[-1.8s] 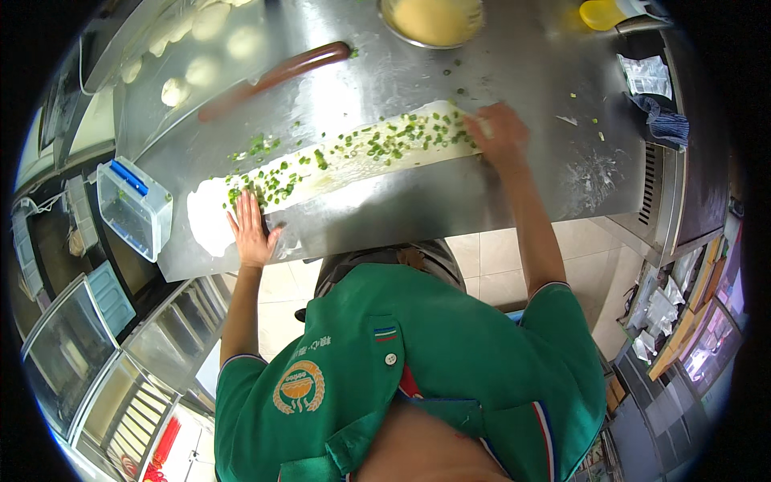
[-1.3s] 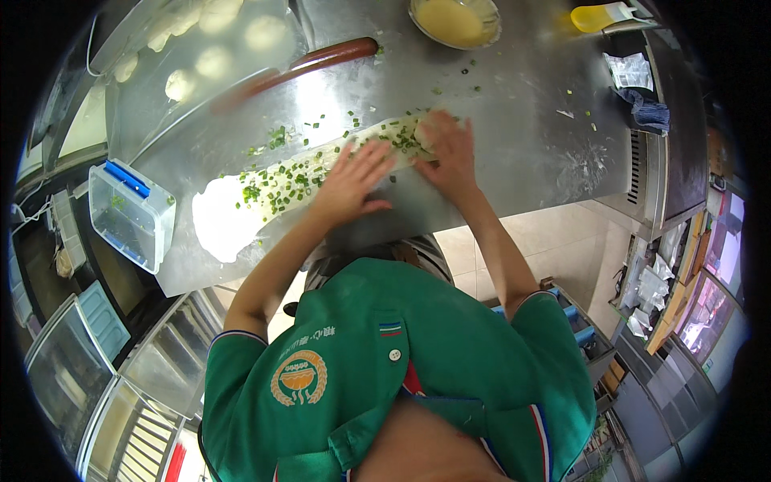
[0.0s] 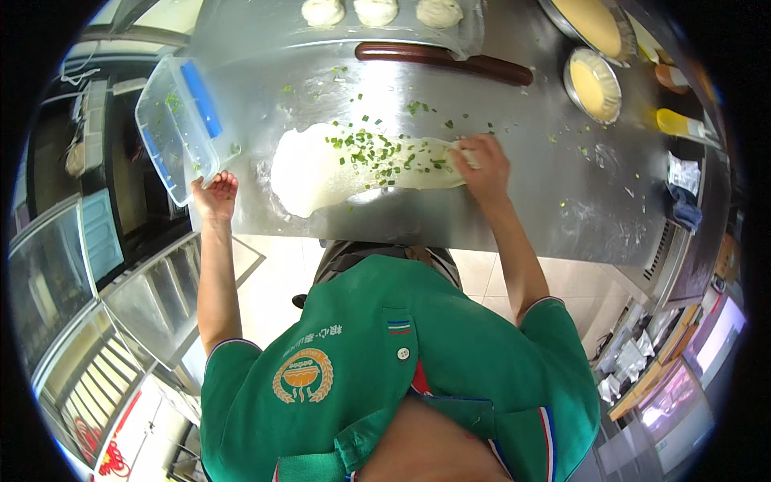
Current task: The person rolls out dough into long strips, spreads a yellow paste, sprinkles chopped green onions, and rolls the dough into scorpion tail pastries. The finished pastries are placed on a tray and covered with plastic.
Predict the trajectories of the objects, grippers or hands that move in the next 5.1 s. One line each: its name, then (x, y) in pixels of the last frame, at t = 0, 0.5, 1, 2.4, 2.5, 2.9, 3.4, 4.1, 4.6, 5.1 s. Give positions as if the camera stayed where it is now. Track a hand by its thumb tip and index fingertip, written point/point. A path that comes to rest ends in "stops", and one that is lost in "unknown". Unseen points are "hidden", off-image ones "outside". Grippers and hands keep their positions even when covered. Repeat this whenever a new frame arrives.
scallion-filled dough piece: (365, 164) (355, 162) (350, 160) (301, 168) (303, 164) (297, 173) (281, 184) (326, 178) (387, 148) (388, 149)
clear plastic container with blue clips: (183, 130) (191, 157) stops
left hand: (201, 175)/(217, 179) (279, 205)/(281, 208) (345, 208)/(348, 159) (286, 186)/(289, 141) (288, 185)/(291, 143) (284, 181)/(286, 148) (270, 184)/(274, 148) (320, 200)/(326, 164) (350, 155)/(353, 139) (372, 163)/(378, 156)
right hand: (448, 154)/(457, 144) (418, 169)/(435, 139) (407, 169)/(414, 143) (319, 183)/(313, 153) (308, 185)/(302, 158) (303, 185)/(296, 157) (292, 186)/(286, 158) (405, 135)/(410, 129) (424, 157)/(421, 147) (407, 153)/(406, 150)

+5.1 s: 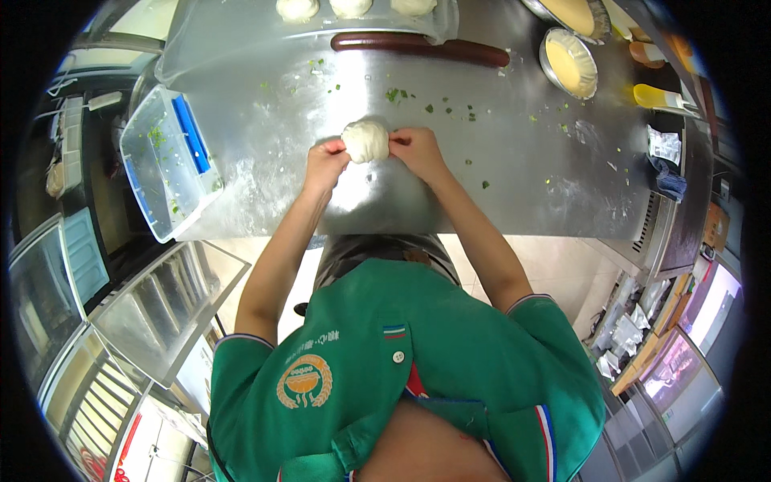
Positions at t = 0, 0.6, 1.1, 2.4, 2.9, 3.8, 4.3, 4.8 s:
scallion-filled dough piece: (366, 141) (371, 143) (374, 144) (368, 141) (372, 150) (343, 148) (301, 141) (272, 69)
left hand: (352, 156)/(357, 149) (363, 150)/(357, 135) (366, 141)/(357, 123) (393, 161)/(385, 127) (351, 174)/(367, 151) (296, 153)/(297, 142) (289, 106)/(324, 98) (242, 89)/(270, 72)
right hand: (387, 144)/(385, 140) (378, 148)/(376, 143) (381, 147)/(384, 146) (413, 142)/(416, 129) (379, 155)/(374, 133) (324, 164)/(323, 140) (291, 159)/(284, 135) (252, 68)/(256, 57)

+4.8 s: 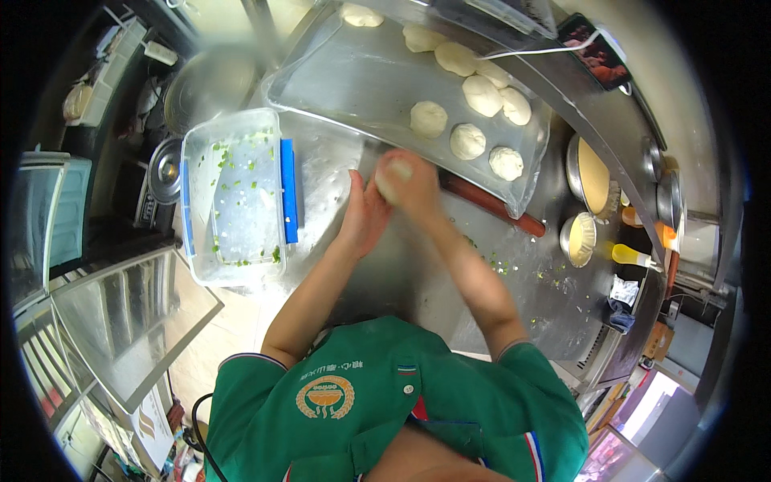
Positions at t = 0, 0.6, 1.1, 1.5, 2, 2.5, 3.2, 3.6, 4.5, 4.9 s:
scallion-filled dough piece: (394, 178) (381, 98) stops
clear plastic container with blue clips: (237, 196) (237, 196) (237, 196) (237, 196) (237, 196) (237, 196) (197, 186) (188, 278) (357, 354) (360, 342)
brown wooden rolling pin: (492, 202) (492, 202) (492, 202) (492, 202) (494, 206) (449, 193) (450, 181) stops
bunch of chopped green onion scraps: (482, 253) (482, 253) (482, 253) (486, 258) (513, 274) (513, 274) (513, 274) (513, 274) (494, 302) (373, 339)
left hand: (364, 183)/(383, 173) (365, 233)/(338, 189) (417, 236)/(425, 194) (458, 258)/(470, 222) (506, 234)/(521, 213) (454, 218)/(467, 195) (185, 246)/(194, 252) (203, 345)/(204, 333) (375, 386)/(374, 384) (383, 372)/(384, 371)
right hand: (381, 168)/(386, 158) (367, 237)/(371, 211) (480, 308)/(518, 307) (562, 312)/(581, 325) (545, 297)/(567, 277) (520, 204)/(544, 188) (530, 275)/(539, 263) (549, 262)/(564, 254) (478, 310)/(482, 278) (378, 351)/(359, 323)

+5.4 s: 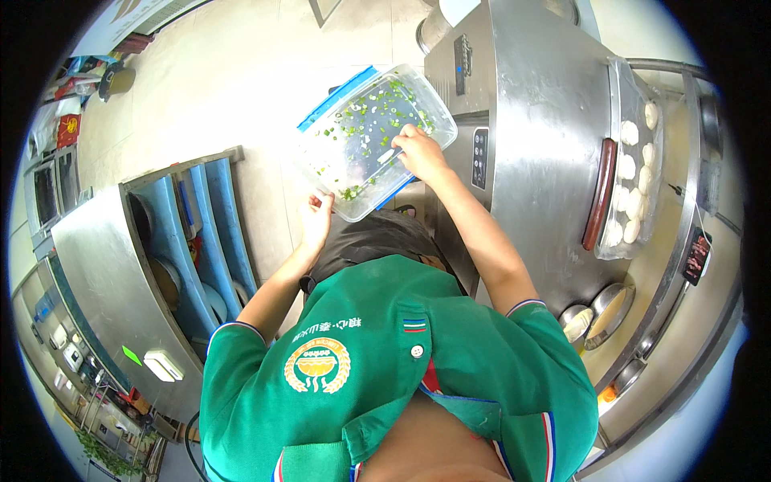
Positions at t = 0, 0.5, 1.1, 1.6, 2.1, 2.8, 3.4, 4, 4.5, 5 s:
clear plastic container with blue clips: (375, 142) (350, 125) (286, 75) (181, 79) (127, 98) (97, 122) (100, 133) (99, 119) (141, 71) (225, 108)
bunch of chopped green onion scraps: (371, 118) (349, 104) (280, 54) (181, 68) (128, 93) (95, 119) (93, 133) (95, 130) (153, 79) (247, 119)
pale green onion stalk piece: (387, 155) (366, 140) (317, 78) (197, 24) outside (133, 34) (113, 53) hidden hidden hidden
left hand: (330, 193)/(329, 195) (307, 183)/(310, 180) (262, 148)/(264, 145) (180, 135)/(184, 135) (131, 133)/(136, 134) (104, 133)/(109, 131) (88, 124)/(93, 122) (110, 86)/(111, 87) (145, 38)/(148, 41) (214, 53)/(212, 54)
right hand: (401, 152)/(396, 147) (376, 127)/(378, 126) (328, 73)/(325, 72) (202, 18)/(197, 19) outside (104, 50)/(105, 50) (114, 51)/(114, 51) (124, 98)/(125, 94) (146, 144)/(149, 147) (202, 171)/(211, 174)

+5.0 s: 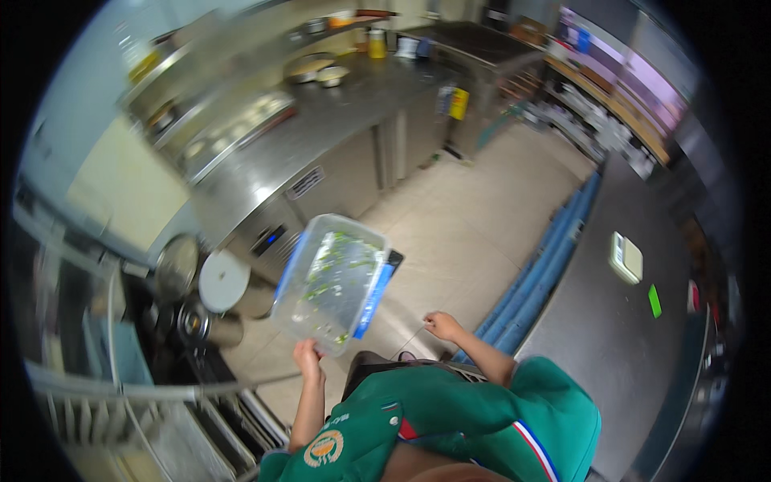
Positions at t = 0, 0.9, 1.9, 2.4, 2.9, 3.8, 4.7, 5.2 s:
clear plastic container with blue clips: (334, 283) (291, 135) (305, 120) (310, 119) (310, 119) (315, 121) (329, 122) (329, 121)
clear lid with blue rim: hidden hidden (299, 2) (304, 107) (304, 111) (309, 112) (324, 113) (326, 116)
bunch of chopped green onion scraps: (335, 268) (300, 132) (314, 119) hidden hidden hidden hidden hidden
left hand: (311, 340)/(313, 343) (269, 173)/(271, 171) (285, 149)/(287, 148) (273, 135)/(282, 143) (288, 137)/(287, 148) (291, 142)/(292, 147) (313, 127)/(311, 135) (313, 129)/(307, 136)
right hand: (424, 327)/(425, 320) (345, 93)/(343, 91) outside (327, 92)/(329, 93) (329, 98)/(332, 97) (358, 104)/(361, 104) (354, 118)/(363, 121) (356, 120)/(362, 123)

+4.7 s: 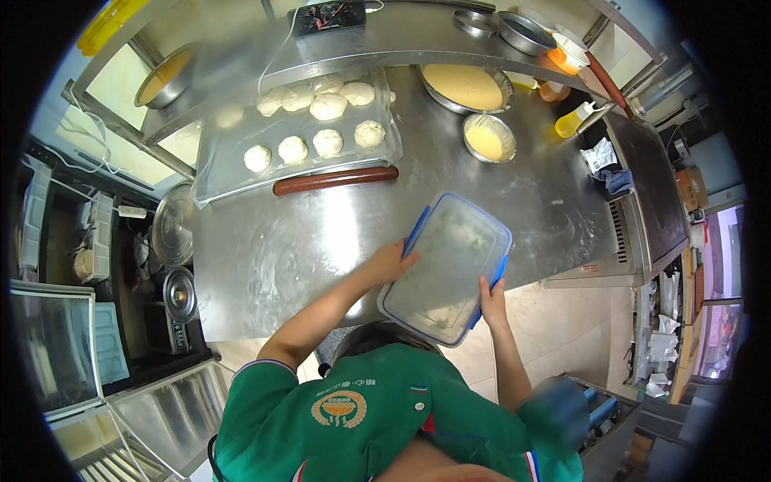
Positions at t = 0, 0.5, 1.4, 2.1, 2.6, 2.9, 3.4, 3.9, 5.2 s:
clear plastic container with blue clips: (446, 270) (446, 273) (587, 317) (525, 341) (433, 334) (395, 282) hidden hidden hidden
clear lid with blue rim: (447, 268) (447, 272) (594, 318) (525, 342) (428, 331) (391, 280) hidden hidden hidden
stainless steel fridge door: hidden hidden (442, 295) (407, 353) (383, 395) (395, 365) (411, 323) hidden hidden
left hand: (417, 255)/(406, 247) (414, 266)/(400, 250) (488, 283)/(465, 277) (458, 392)/(457, 391) (397, 441)/(397, 437) (445, 415)/(438, 413) (433, 404)/(421, 394) (371, 346)/(359, 333) (296, 155)/(284, 129)
right hand: (481, 276)/(488, 274) (481, 277)/(483, 275) (596, 331)/(589, 325) (549, 329)/(546, 324) (444, 308)/(451, 313) (464, 320)/(461, 323) (494, 323)/(486, 315) (492, 182)/(486, 182) (324, 165)/(340, 139)

